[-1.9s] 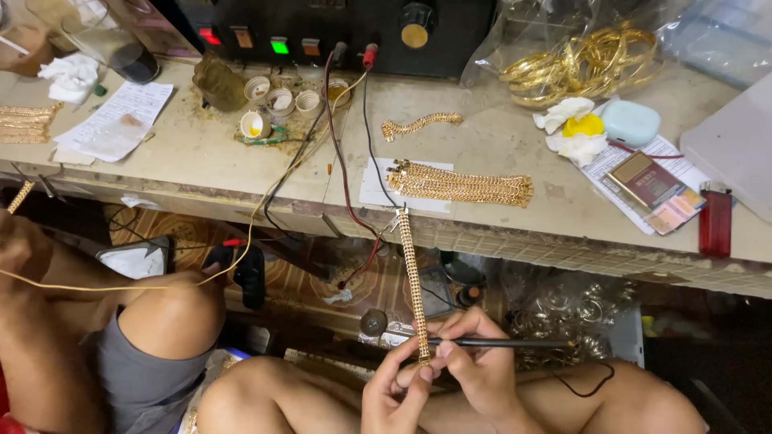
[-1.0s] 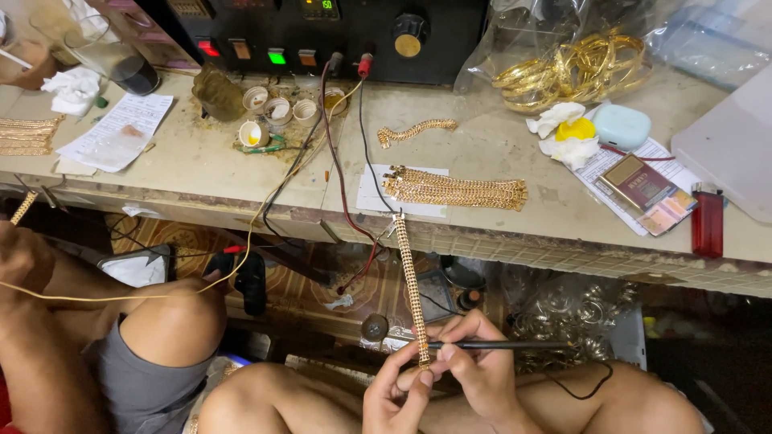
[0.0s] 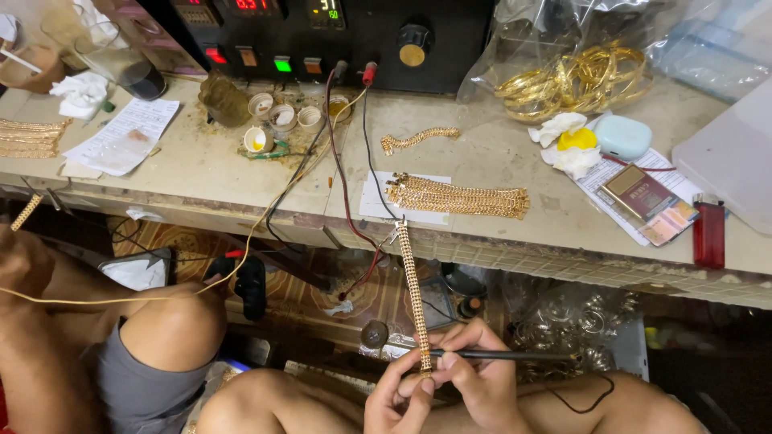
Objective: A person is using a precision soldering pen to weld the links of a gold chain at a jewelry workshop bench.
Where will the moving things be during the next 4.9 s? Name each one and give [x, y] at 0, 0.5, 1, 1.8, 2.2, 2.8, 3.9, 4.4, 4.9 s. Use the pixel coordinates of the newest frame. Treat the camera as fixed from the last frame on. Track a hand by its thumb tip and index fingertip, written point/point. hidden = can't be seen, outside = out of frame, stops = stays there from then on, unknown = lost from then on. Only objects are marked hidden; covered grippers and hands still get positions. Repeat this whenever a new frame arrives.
black soldering pen: [503, 354] [500, 342] [497, 341] [498, 340] [501, 339] [500, 340] [495, 331] stops
left hand: [433, 380]/[426, 345] [427, 377]/[425, 338] [424, 382]/[428, 334] [427, 381]/[427, 334] [428, 379]/[427, 335] [427, 379]/[427, 334] [424, 384]/[422, 320] stops
right hand: [447, 352]/[447, 352] [445, 338]/[449, 341] [445, 340]/[448, 341] [443, 339]/[448, 341] [448, 338]/[451, 340] [446, 339]/[448, 342] [442, 328]/[446, 331] stops

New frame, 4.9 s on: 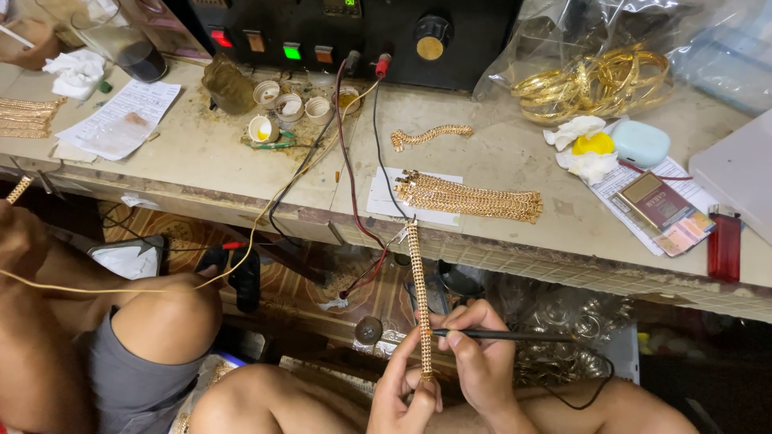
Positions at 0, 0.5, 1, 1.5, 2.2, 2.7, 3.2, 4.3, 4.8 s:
black soldering pen: [503, 335] [505, 335] [504, 337] [506, 315] [500, 323] [498, 324] [501, 322] [505, 311] [500, 310]
left hand: [428, 386]/[423, 322] [429, 388]/[423, 322] [431, 387]/[426, 322] [430, 384]/[423, 317] [426, 388]/[424, 313] [427, 389]/[424, 311] [431, 386]/[424, 313] [431, 385]/[429, 303] [429, 388]/[428, 303]
right hand: [450, 332]/[454, 334] [450, 330]/[454, 334] [448, 331]/[452, 335] [451, 311]/[454, 313] [444, 322]/[447, 324] [443, 319]/[446, 324] [447, 319]/[450, 323] [451, 307]/[454, 314] [445, 306]/[447, 312]

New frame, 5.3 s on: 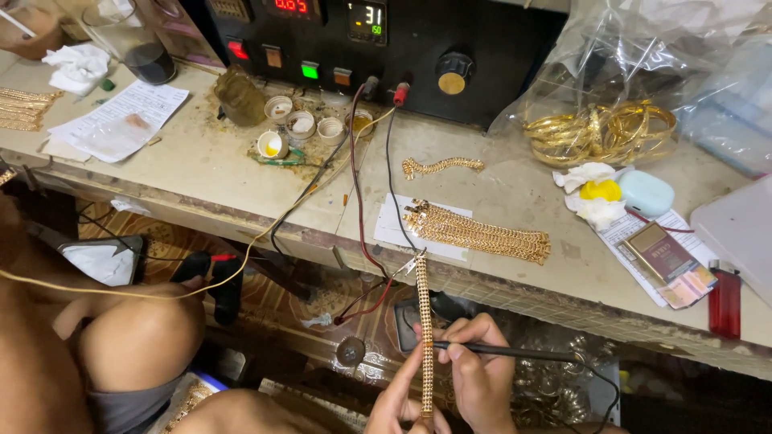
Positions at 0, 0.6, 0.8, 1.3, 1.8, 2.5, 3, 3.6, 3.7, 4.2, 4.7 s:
right hand: [450, 343]/[453, 348] [453, 344]/[454, 347] [451, 342]/[454, 347] [452, 339]/[453, 342] [447, 339]/[451, 340] [451, 338]/[454, 340] [451, 338]/[453, 340] [448, 329]/[450, 327] stops

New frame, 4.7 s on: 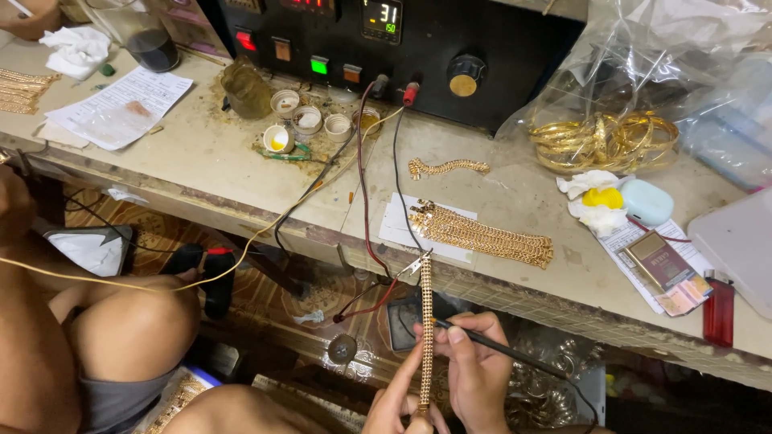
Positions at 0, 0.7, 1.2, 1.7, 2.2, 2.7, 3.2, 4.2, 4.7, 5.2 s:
black soldering pen: [503, 348] [503, 341] [512, 331] [506, 329] [505, 327] [504, 329] [503, 329] [426, 119] [313, 110] [476, 203]
gold chain bracelet: [428, 332] [428, 331] [430, 331] [427, 331] [428, 331] [429, 331] [429, 331] [425, 314] [436, 322] [434, 327]
left hand: [424, 414]/[425, 333] [427, 413]/[427, 332] [437, 411]/[424, 335] [422, 417]/[425, 328] [427, 414]/[424, 329] [424, 418]/[426, 330] [426, 417]/[426, 331] [401, 386]/[399, 393] outside [46, 197]/[42, 195]
right hand: [453, 331]/[454, 327] [453, 322]/[456, 313] [454, 317]/[458, 318] [447, 315]/[453, 315] [450, 315]/[453, 314] [453, 316]/[458, 316] [456, 316]/[457, 316] [377, 121]/[379, 114] [275, 131]/[284, 131] [435, 195]/[427, 185]

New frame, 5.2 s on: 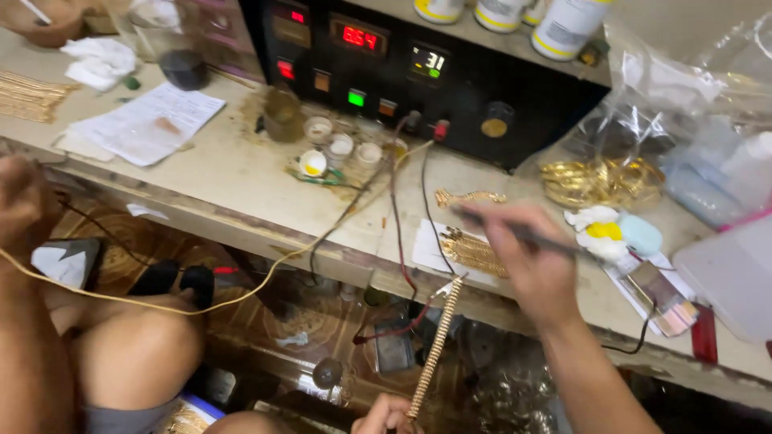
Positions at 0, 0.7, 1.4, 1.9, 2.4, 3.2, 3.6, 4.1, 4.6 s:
black soldering pen: [521, 231] [535, 320] [528, 321] [529, 321] [534, 321] [533, 313] stops
left hand: [45, 208]/[40, 206] [411, 432]/[422, 416] [413, 433]/[427, 415] outside/[425, 415] [412, 430]/[424, 415] [409, 426]/[424, 412] [419, 417]/[424, 411] [406, 428]/[422, 414] [415, 416]/[420, 413]
right hand: [482, 223]/[474, 213] [485, 321]/[483, 314] [478, 320]/[479, 317] [482, 320]/[479, 317] [484, 321]/[481, 315] [481, 312]/[483, 309] stops

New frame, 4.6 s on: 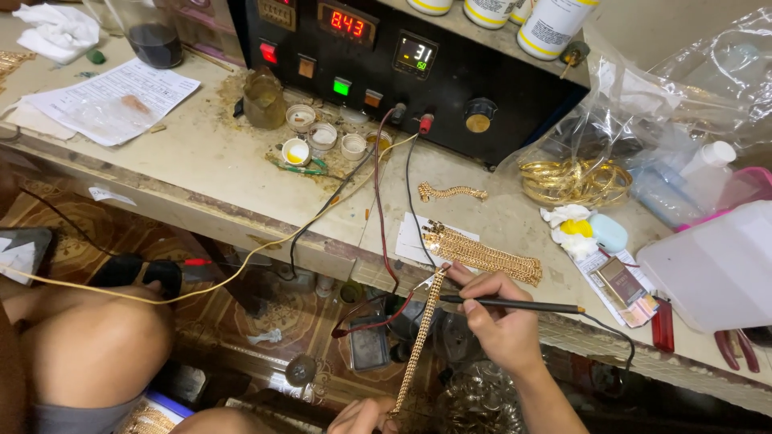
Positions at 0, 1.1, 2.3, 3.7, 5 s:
left hand: [391, 408]/[396, 406] [404, 404]/[404, 407] [381, 403]/[403, 423] [391, 410]/[398, 414] [387, 411]/[399, 409]
right hand: [465, 300]/[464, 300] [466, 289]/[466, 288] [469, 289]/[468, 289] [469, 285]/[469, 285] [468, 284]/[468, 282]

